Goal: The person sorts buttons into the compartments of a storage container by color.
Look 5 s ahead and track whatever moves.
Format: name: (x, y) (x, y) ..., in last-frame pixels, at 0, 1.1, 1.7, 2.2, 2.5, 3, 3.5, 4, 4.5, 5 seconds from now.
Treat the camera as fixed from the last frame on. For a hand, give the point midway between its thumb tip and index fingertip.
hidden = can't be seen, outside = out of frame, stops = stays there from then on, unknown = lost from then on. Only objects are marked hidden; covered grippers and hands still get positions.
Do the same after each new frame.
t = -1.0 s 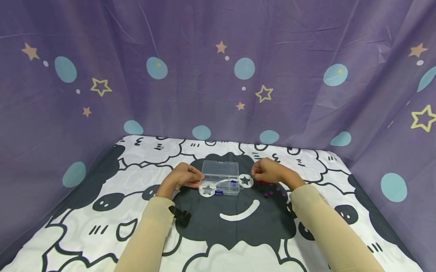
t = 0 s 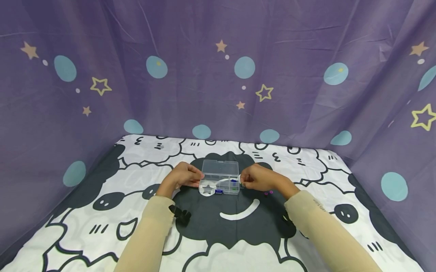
green button: hidden hidden hidden hidden hidden hidden (279, 185) (278, 181) (272, 179) (264, 180)
right hand: (238, 185) (244, 180) (262, 177) (271, 180) (275, 184) (275, 187) (276, 187) (276, 183) (270, 180) (262, 182)

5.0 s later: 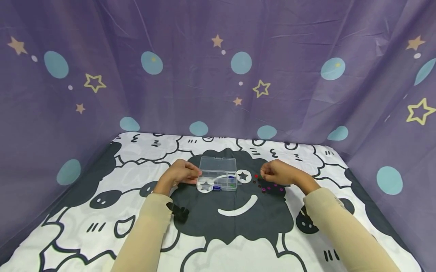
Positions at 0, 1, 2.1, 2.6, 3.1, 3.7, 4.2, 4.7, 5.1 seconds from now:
green button: (262, 176) (248, 182) (237, 181) (233, 182) (232, 184) hidden hidden hidden hidden
right hand: (259, 178) (244, 184) (234, 183) (229, 182) (238, 180) (257, 181) (271, 183) (280, 190) (279, 190)

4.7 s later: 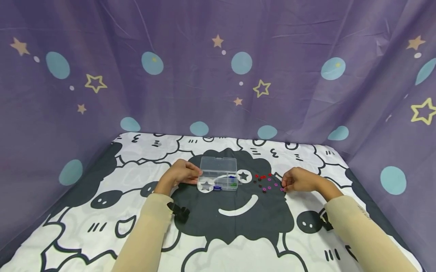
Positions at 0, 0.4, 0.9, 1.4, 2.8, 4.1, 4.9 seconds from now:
purple button: (281, 189) (281, 189) (281, 188) (279, 188) (264, 179) (241, 178) (231, 178)
right hand: (280, 190) (279, 190) (279, 190) (276, 189) (262, 180) (239, 179) (227, 179)

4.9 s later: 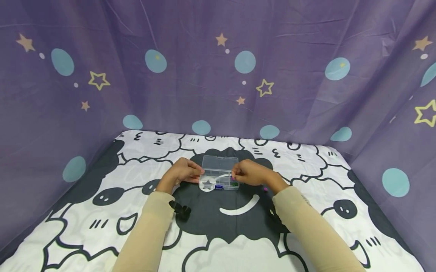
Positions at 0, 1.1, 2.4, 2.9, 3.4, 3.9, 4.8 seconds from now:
purple button: (271, 180) (271, 180) (271, 180) (271, 179) (271, 177) (266, 176) (258, 175)
right hand: (229, 179) (239, 177) (268, 179) (268, 180) (267, 179) (263, 177) (254, 177)

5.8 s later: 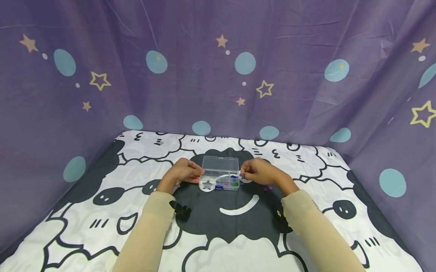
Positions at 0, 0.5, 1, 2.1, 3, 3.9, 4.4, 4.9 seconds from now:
purple button: (241, 176) (231, 176) (226, 178) hidden hidden hidden hidden hidden
purple button: hidden hidden hidden hidden hidden (278, 184) (276, 183) (268, 181)
right hand: (239, 175) (228, 177) (222, 178) (248, 178) (270, 182) (275, 185) (273, 184) (265, 182)

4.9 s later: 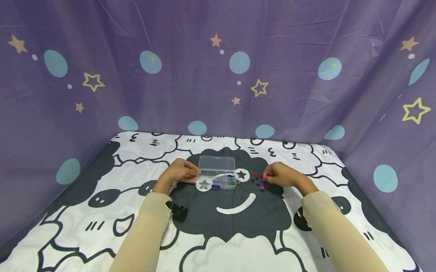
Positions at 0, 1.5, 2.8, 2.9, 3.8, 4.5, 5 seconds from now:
purple button: (264, 179) (247, 175) (229, 176) (227, 176) (228, 175) hidden hidden
right hand: (261, 180) (244, 176) (226, 176) (224, 177) (224, 175) (241, 177) (253, 178)

